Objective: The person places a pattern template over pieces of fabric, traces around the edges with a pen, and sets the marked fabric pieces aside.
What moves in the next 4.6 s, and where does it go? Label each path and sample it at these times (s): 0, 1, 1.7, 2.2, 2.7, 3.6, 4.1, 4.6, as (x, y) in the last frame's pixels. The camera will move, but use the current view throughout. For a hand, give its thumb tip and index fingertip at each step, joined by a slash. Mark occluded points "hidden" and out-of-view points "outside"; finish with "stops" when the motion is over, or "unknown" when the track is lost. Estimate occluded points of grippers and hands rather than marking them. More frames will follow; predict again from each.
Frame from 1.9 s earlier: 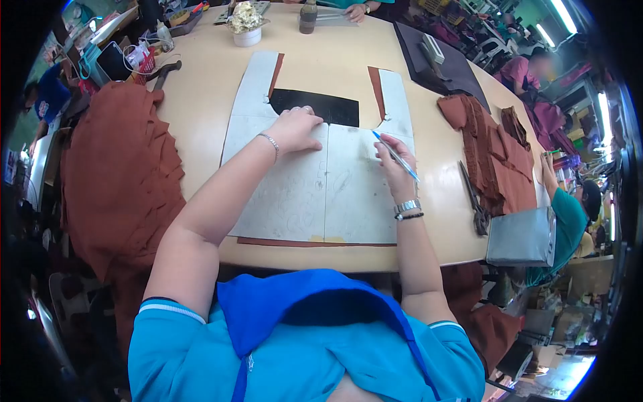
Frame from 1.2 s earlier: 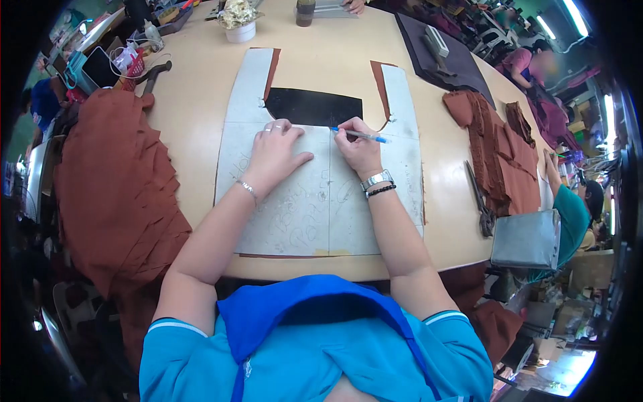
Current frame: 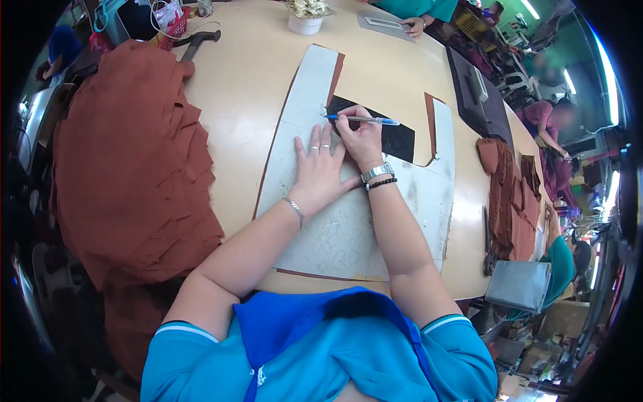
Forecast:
blue ballpoint pen: (362, 120) (461, 172) (464, 173) (445, 253) (470, 259) (438, 243) stops
pale grey pattern template: hidden (366, 195) (366, 195) (389, 211) (386, 224) (489, 206) stops
rust-brown fabric panel: (336, 78) (336, 78) (336, 78) (336, 78) (336, 78) (218, 161) (108, 310) (155, 342)
right hand: (341, 116)/(342, 115) (445, 161)/(444, 161) (450, 160)/(449, 159) (440, 242)/(448, 235) (457, 244)/(454, 232) (427, 235)/(441, 220) unknown

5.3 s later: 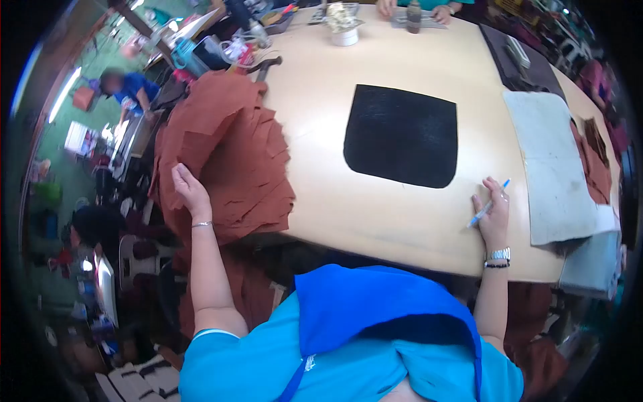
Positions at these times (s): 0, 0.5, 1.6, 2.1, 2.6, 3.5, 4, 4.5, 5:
blue ballpoint pen: (488, 204) (469, 218) (474, 228) (474, 227) (473, 225) (559, 278) (549, 279) (558, 279) (604, 272)
rust-brown fabric panel: (211, 136) (369, 155) (390, 179) (385, 184) (392, 170) (447, 234) (438, 245) (450, 249) (477, 217)
rust-brown fabric panel: hidden (235, 151) (235, 151) (222, 132) (230, 130) stops
left hand: (182, 163)/(187, 166) (427, 219)/(426, 216) (328, 159)/(326, 153) (153, 131)/(145, 124) (373, 229)/(368, 180) (390, 167)/(375, 139) (381, 154)/(368, 125) (422, 189)/(422, 153) (375, 180)/(378, 172)
right hand: (477, 199)/(486, 183) (445, 221)/(459, 192) (465, 226)/(469, 208) (468, 228)/(468, 210) (463, 223)/(462, 216) (554, 254)/(561, 252) (538, 248)/(550, 252) (545, 248)/(559, 250) (597, 231)/(609, 226)

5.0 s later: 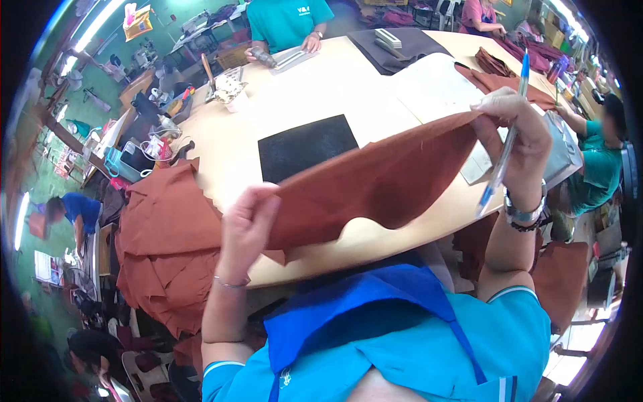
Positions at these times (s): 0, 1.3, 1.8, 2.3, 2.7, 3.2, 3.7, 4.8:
blue ballpoint pen: (505, 141) (427, 197) (491, 171) (513, 123) (520, 74) (471, 157) (444, 179) (450, 182)
pale grey pattern template: (437, 92) (437, 92) (437, 92) (452, 92) (369, 90) (344, 174) (346, 188) (342, 190)
rust-brown fabric panel: (367, 186) (338, 169) (345, 188) (347, 196) (278, 121) stops
left hand: (277, 202)/(277, 195) (296, 218)/(294, 216) (304, 241)/(302, 239) (310, 262)/(306, 254) (277, 203)/(291, 196) (265, 200)/(255, 190) (275, 214)/(262, 201) (268, 216)/(261, 206)
right hand: (468, 120)/(477, 106) (419, 194)/(419, 191) (484, 159)/(496, 158) (498, 95)/(500, 92) (476, 40)/(467, 28) (435, 149)/(433, 140) (424, 181)/(433, 163) (434, 176)/(437, 165)

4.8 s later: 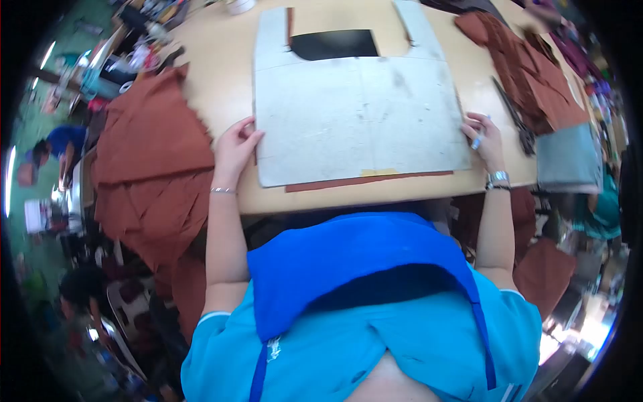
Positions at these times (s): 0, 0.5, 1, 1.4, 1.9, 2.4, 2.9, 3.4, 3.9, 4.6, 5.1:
blue ballpoint pen: (477, 140) (488, 132) (422, 73) (387, 58) (385, 62) (348, 42) (316, 42) (333, 33) (445, 52) (440, 51) (474, 119)
pale grey pattern template: (360, 114) (361, 114) (363, 116) (362, 119) (364, 120) (356, 119) (348, 121) (351, 122) (360, 114) (362, 114) (373, 120)
left hand: (262, 133)/(254, 119) (262, 127)/(252, 111) (346, 74)/(341, 57) (345, 79)/(342, 60) (330, 86)/(322, 68) (324, 90)/(305, 66) (324, 90)/(301, 61) (323, 90)/(303, 65) (323, 89)/(305, 66) (322, 89)/(305, 65) (328, 94)/(314, 71)
right hand: (462, 126)/(466, 116) (476, 109)/(472, 107) (401, 64)/(398, 59) (367, 57)/(370, 56) (365, 60)/(368, 60) (327, 45)/(326, 45) (298, 50)/(300, 49) (313, 35)/(313, 36) (427, 49)/(427, 50) (422, 48)/(422, 49) (464, 106)/(469, 101)

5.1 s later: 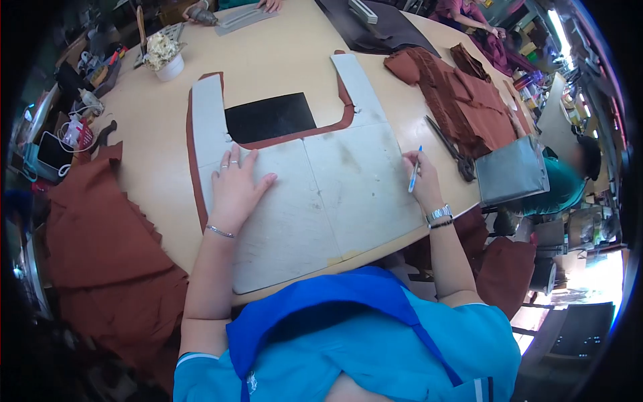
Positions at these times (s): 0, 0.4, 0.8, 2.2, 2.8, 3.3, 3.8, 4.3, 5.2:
blue ballpoint pen: (415, 170) (434, 183) (498, 181) (382, 180) (380, 183) (381, 182) (395, 176) (333, 236) (412, 89)
pale grey pattern template: (316, 196) (322, 206) (438, 129) stops
rust-brown fabric panel: (301, 136) (301, 136) (298, 194) outside outside outside hidden hidden hidden
rust-brown fabric panel: (98, 231) (98, 231) (98, 231) (98, 231) (98, 231) (102, 244) (276, 205) (273, 196) (288, 172)
left hand: (269, 178)/(251, 152) (229, 177)/(192, 167) (219, 180)/(202, 171) (182, 387)/outside (151, 347)/(129, 352) (135, 234)/(135, 227) (293, 267)/(284, 245) (294, 255)/(286, 251) (167, 145)/(160, 145)
right hand: (403, 159)/(408, 153) (419, 170)/(418, 159) (501, 167)/(511, 166) (367, 175)/(363, 166) (367, 176)/(365, 167) (367, 174)/(365, 167) (381, 163)/(383, 156) (320, 252)/(320, 229) (402, 82)/(391, 70)

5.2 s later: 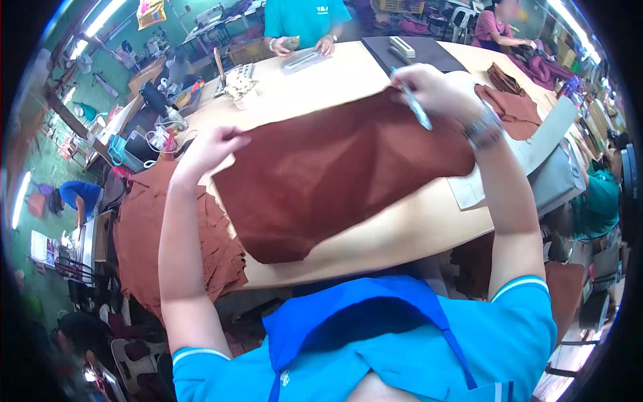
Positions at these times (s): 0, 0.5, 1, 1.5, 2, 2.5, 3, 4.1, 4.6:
blue ballpoint pen: (412, 99) (415, 42) (409, 183) (503, 196) (528, 152) (485, 164) (445, 175) (437, 173) (445, 176)
pale grey pattern template: (492, 156) (492, 156) (492, 156) (492, 156) (463, 116) (351, 164) (352, 196) stops
rust-brown fabric panel: (332, 171) (324, 22) (330, 159) (345, 195) (346, 197) (289, 121) stops
left hand: (246, 141)/(241, 143) (234, 55)/(229, 52) (285, 208)/(285, 205) (293, 253)/(295, 247) (299, 257)/(293, 251) (274, 176)/(292, 170) (268, 206)/(264, 201) (267, 205)/(258, 196) (268, 205)/(259, 194)
right hand: (402, 96)/(394, 88) (414, 15)/(406, 5) (406, 180)/(401, 178) (495, 178)/(515, 179) (511, 121)/(513, 115) (457, 74)/(441, 60) (422, 169)/(427, 161) (420, 172)/(430, 161) (427, 172)/(433, 163)

